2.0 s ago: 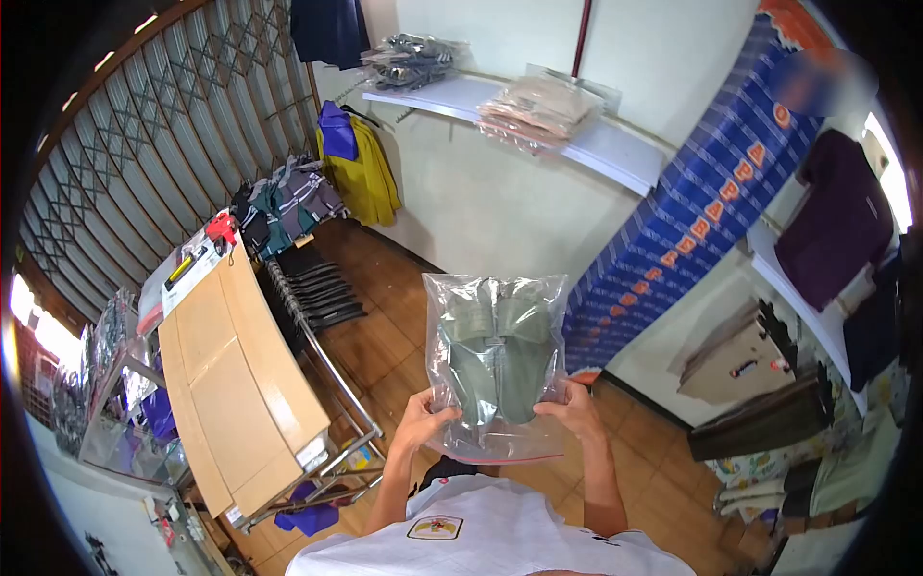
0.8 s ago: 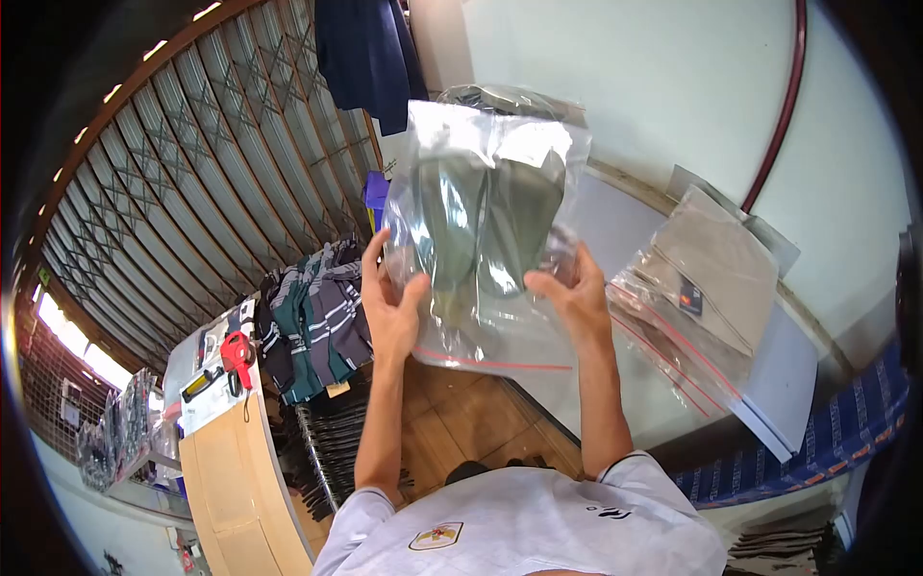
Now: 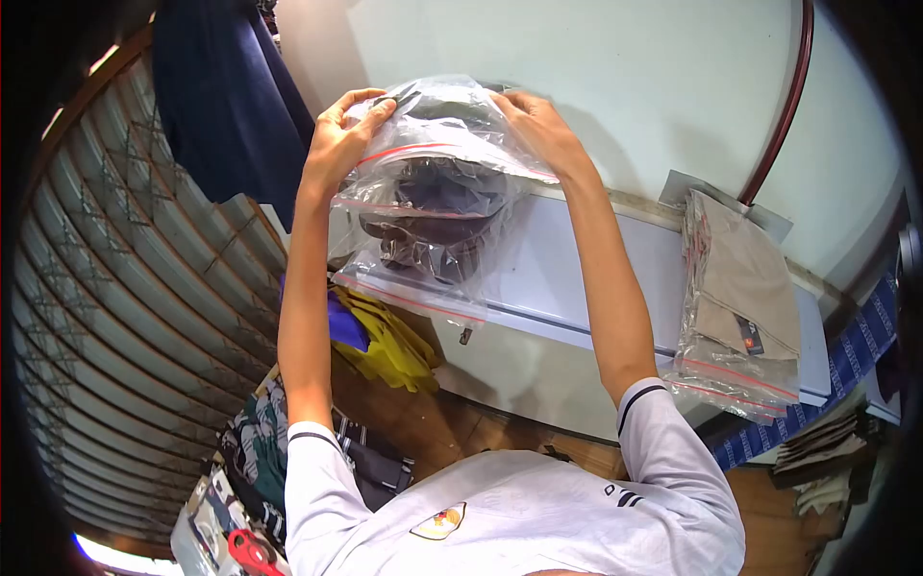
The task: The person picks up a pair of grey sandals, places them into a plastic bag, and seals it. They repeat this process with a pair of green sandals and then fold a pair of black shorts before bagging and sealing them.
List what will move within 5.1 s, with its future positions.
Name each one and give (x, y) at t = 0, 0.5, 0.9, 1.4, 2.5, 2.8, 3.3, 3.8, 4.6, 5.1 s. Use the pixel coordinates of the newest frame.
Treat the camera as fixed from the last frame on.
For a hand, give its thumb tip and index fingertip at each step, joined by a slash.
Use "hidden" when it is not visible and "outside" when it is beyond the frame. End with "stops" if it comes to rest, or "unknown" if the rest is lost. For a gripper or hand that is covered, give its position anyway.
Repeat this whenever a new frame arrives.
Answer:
left hand: (389, 101)/(389, 96) (397, 115)/(393, 107) (326, 164)/(316, 147) (496, 466)/(485, 461) outside outside outside outside outside unknown
right hand: (487, 97)/(499, 103) (499, 103)/(519, 110) (527, 259)/(529, 243) (540, 435)/(538, 425) (601, 512)/(609, 516) outside outside outside outside unknown

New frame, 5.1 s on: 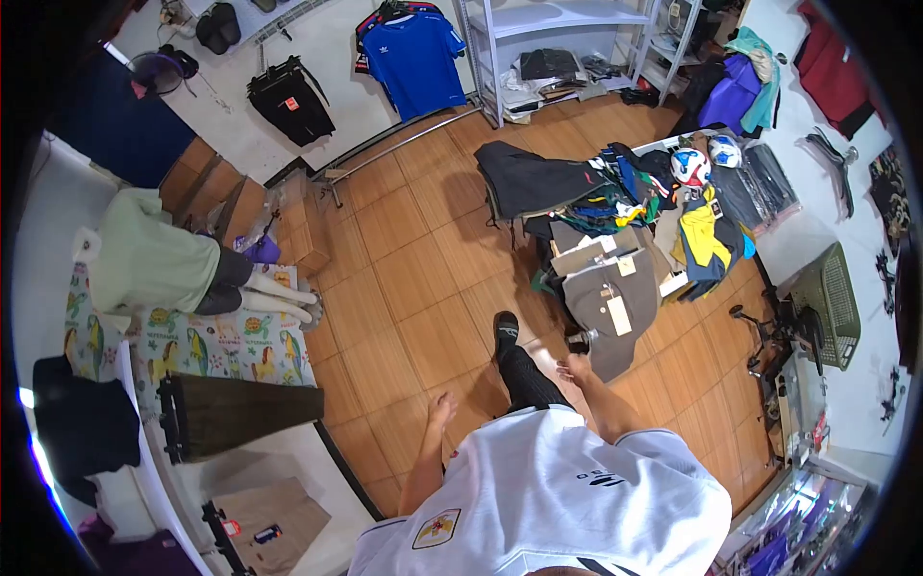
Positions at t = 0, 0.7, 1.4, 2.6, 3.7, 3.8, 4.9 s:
black shorts with red logo: (534, 180) (534, 180) (534, 176) (615, 334) outside outside outside
left hand: (450, 390)/(450, 391) (407, 305)/(411, 312) (385, 179)/(384, 185) (577, 330)/(610, 285) outside outside outside
right hand: (562, 355)/(558, 359) (505, 225)/(502, 233) (506, 199)/(509, 209) (608, 314)/(623, 319) outside outside outside

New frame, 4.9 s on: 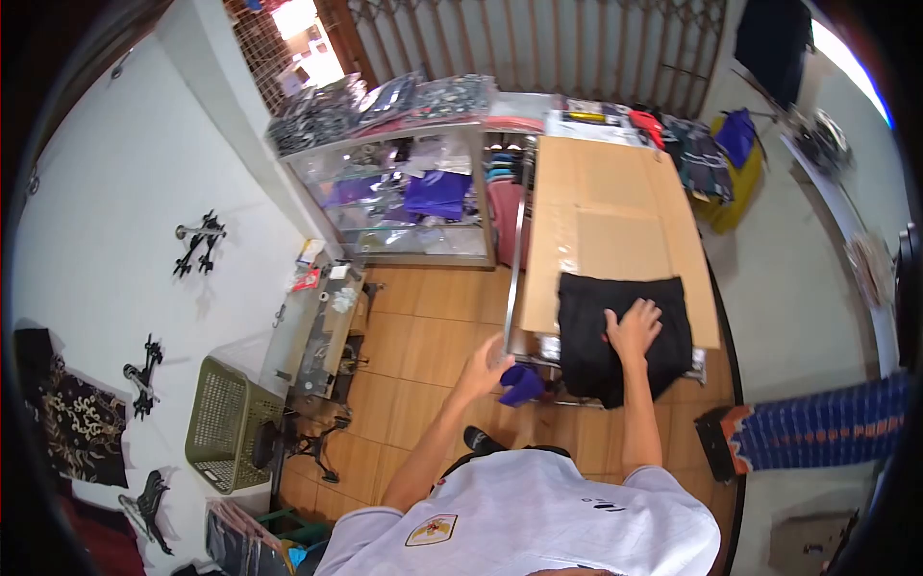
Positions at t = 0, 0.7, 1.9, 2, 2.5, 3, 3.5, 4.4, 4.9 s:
black shorts with red logo: (623, 337) (606, 301) (597, 219) (598, 214) (594, 209) (600, 196) (605, 203) (608, 215) (603, 201)
left hand: (512, 358)/(501, 333) (432, 292)/(432, 286) (587, 173)/(590, 169) (592, 174)/(594, 172) (597, 170)/(597, 169) (610, 161)/(620, 158) (634, 181)/(647, 177) (627, 180)/(637, 174) (616, 158)/(626, 151)
right hand: (610, 313)/(643, 299) (599, 257)/(629, 249) (581, 179)/(606, 175) (589, 177)/(611, 175) (605, 249)/(618, 256) (628, 247)/(638, 247) (646, 246)/(662, 254) unknown

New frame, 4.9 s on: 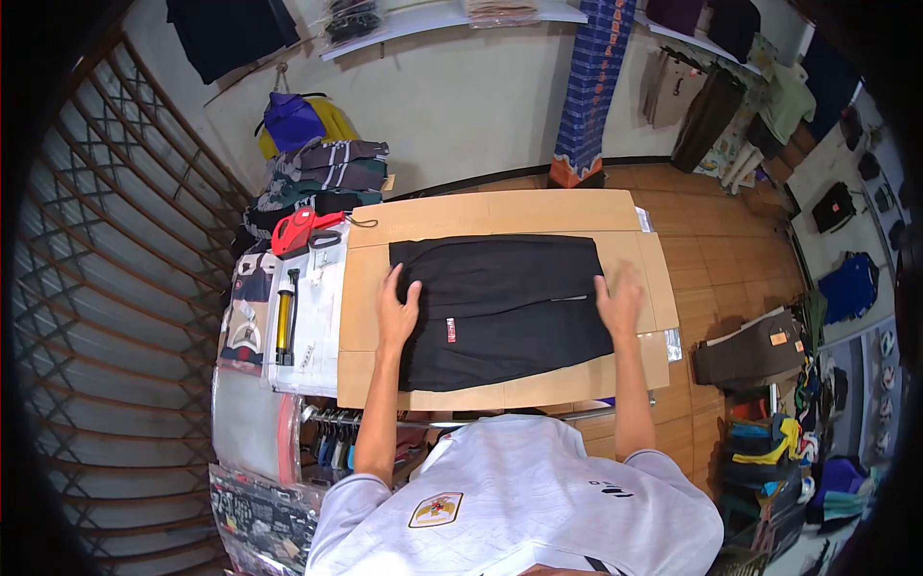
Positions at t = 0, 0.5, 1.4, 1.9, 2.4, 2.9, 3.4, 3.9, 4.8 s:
black shorts with red logo: (500, 310) (498, 311) (428, 368) (434, 315) (433, 313) (435, 311) (430, 305) (427, 301) (420, 295)
cardboard folding board: (505, 298) (506, 300) (469, 293) (509, 291) (501, 297) stops
left hand: (416, 283)/(398, 265) (391, 327)/(385, 318) (357, 333)/(364, 331) (380, 337)/(373, 324) (390, 336)/(364, 317) (474, 340)/(418, 316) (442, 274)/(392, 272) unknown
right hand: (600, 279)/(625, 260) (686, 307)/(702, 310) (437, 344)/(454, 312) (494, 330)/(507, 326) (485, 296)/(489, 293) (436, 283)/(442, 251) (494, 337)/(495, 309) (591, 309)/(609, 284) (571, 295)/(590, 270)

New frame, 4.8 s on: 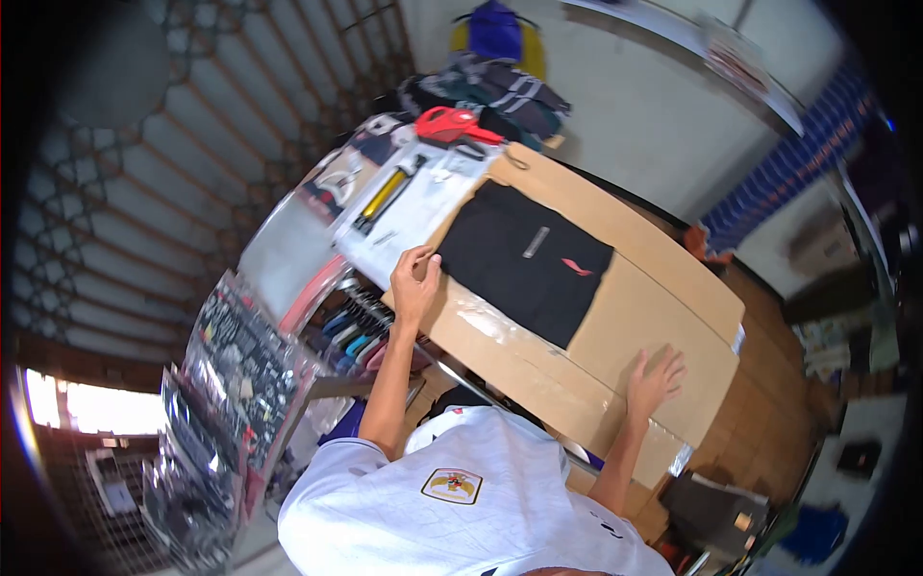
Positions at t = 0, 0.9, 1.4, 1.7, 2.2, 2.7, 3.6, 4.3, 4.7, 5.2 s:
clear zip bag with red seal: hidden (283, 259) (285, 259) (283, 253) (527, 321) (639, 374) (742, 391) (729, 414) (733, 410) (712, 405)
left hand: (437, 257)/(430, 248) (320, 278)/(317, 276) (294, 279)/(294, 279) (311, 251)/(309, 252) (594, 337)/(596, 325) (675, 428)/(685, 416) (692, 411)/(706, 406) (750, 368)/(748, 355) (752, 361)/(749, 350) (724, 337)/(723, 333)
right hand: (644, 356)/(673, 347) (639, 331)/(665, 327) unknown

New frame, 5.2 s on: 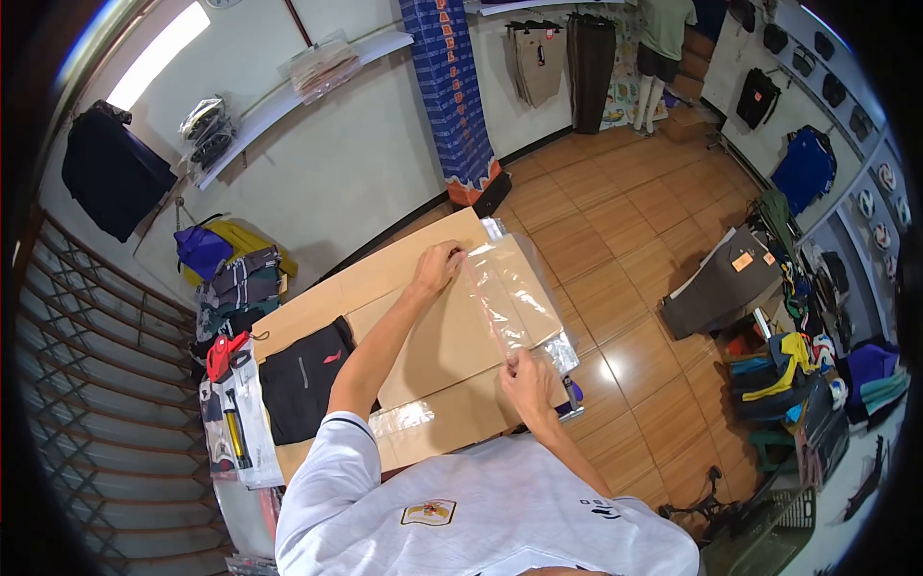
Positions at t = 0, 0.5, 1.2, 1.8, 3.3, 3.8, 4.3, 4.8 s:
black shorts with red logo: (306, 380) (306, 380) (317, 384) (353, 365) (474, 311) (489, 304) (494, 304) (599, 236)
clear zip bag with red seal: (516, 300) (477, 320) (446, 328) (443, 330) (474, 315) (477, 307) (483, 309) (591, 243)
left hand: (462, 255)/(461, 252) (384, 294)/(388, 286) (326, 372)/(315, 344) (387, 374)/(387, 334) (452, 354)/(430, 312) (451, 345)/(433, 313) (402, 363)/(388, 351) (403, 360)/(390, 350)
right hand: (505, 364)/(515, 364) (420, 401)/(430, 404) (402, 372)/(407, 364) (393, 357)/(402, 358) (541, 356)/(545, 353) (570, 286)/(582, 282) (540, 274)/(540, 272) (623, 189)/(621, 186)

